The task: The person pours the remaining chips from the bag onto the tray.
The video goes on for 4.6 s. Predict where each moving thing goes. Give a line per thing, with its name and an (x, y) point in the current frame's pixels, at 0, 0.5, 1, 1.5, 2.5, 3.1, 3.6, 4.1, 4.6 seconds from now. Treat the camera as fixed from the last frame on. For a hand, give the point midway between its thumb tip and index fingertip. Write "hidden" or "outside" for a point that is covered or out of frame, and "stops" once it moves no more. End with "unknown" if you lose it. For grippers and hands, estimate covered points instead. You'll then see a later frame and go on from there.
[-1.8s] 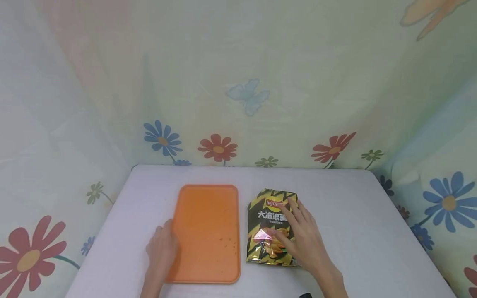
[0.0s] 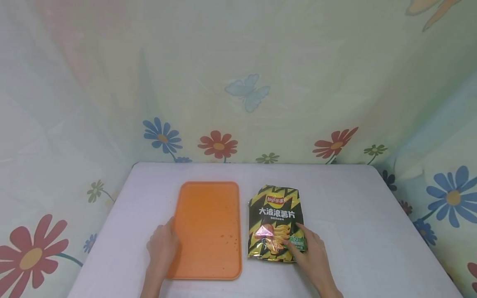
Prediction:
black and yellow chip bag: (276, 224) (275, 224) (274, 224) (273, 224) (274, 223) (275, 222) (277, 217) (276, 208) (266, 199)
right hand: (302, 232) (298, 235) (296, 235) (296, 236) (293, 239) (294, 237) (297, 234) (295, 228) (290, 220)

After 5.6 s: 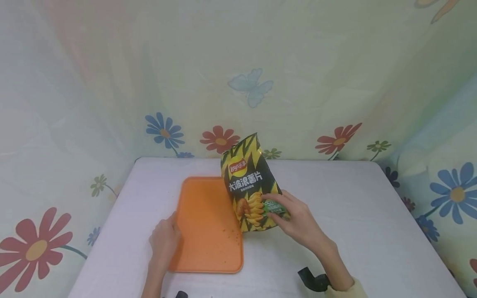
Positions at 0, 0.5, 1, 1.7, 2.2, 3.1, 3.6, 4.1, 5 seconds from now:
black and yellow chip bag: (250, 185) (242, 185) (236, 188) (231, 196) (228, 203) stops
right hand: (275, 208) (269, 208) (264, 208) (259, 213) stops

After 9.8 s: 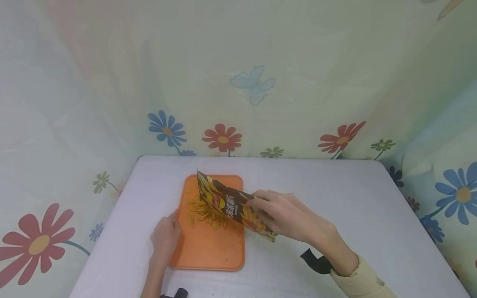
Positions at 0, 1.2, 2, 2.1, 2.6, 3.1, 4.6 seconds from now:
black and yellow chip bag: (235, 205) (234, 201) (235, 201) (234, 204) (239, 207) (240, 208) (260, 201)
right hand: (262, 213) (263, 210) (263, 211) (263, 212) (265, 212) (265, 213) (288, 214)

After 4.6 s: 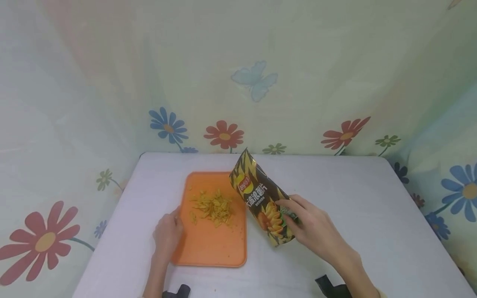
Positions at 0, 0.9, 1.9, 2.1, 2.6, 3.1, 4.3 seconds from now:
black and yellow chip bag: (262, 199) (297, 200) (323, 195) (324, 195) (323, 195) (319, 198) (314, 198)
right hand: (290, 212) (324, 212) (348, 210) (349, 210) (347, 209) (342, 210) (334, 216)

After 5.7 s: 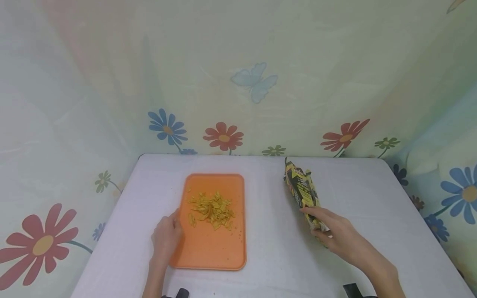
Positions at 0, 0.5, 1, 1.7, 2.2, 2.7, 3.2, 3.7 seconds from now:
black and yellow chip bag: (303, 199) (299, 199) (295, 202) (292, 205) (292, 206) (292, 209) stops
right hand: (317, 222) (306, 226) (296, 229) (291, 230) (287, 233) (281, 234) stops

